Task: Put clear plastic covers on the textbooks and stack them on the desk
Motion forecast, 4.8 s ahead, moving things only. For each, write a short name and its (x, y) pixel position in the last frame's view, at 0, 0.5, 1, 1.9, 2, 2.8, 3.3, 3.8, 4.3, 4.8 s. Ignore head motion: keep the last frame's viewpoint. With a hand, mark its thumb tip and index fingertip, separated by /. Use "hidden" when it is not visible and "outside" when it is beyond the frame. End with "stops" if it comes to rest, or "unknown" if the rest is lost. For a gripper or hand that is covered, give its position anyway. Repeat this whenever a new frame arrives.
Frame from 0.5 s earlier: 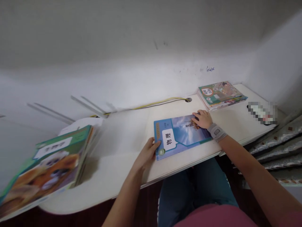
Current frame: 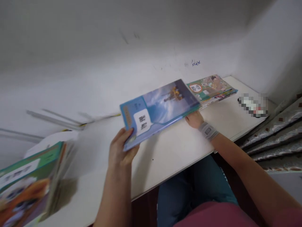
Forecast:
blue physics textbook: (159, 112) (207, 86) stops
clear plastic book cover: (98, 148) (98, 148) (98, 148) (100, 150) (98, 150) (82, 161) (150, 160) stops
green biology textbook with monkeys: (24, 186) (24, 186) (24, 186) (24, 186) (24, 186) (24, 186) (24, 186) (24, 186) (24, 186) outside
left hand: (135, 129)/(131, 129) (194, 91)/(194, 88) (192, 89)/(189, 86) (125, 158)/(121, 154) (119, 158)/(120, 157) (93, 188)/(100, 175) (113, 195)/(118, 184) (133, 187)/(132, 176) (75, 192)/(68, 184) (26, 204)/(31, 205)
right hand: (186, 117)/(184, 115) (186, 117)/(185, 115) (188, 118)/(186, 115) (190, 116)/(188, 113) (190, 116)/(188, 113) (169, 144)/(163, 130) (198, 141)/(192, 135) (195, 149)/(191, 141) (199, 138)/(198, 130) (201, 138)/(199, 131)

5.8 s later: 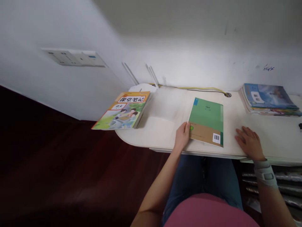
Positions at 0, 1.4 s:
green biology textbook with monkeys: (206, 122) (184, 124)
left hand: (190, 123)/(191, 129) (170, 135)/(164, 130)
right hand: (238, 137)/(237, 130) (202, 146)/(200, 136)

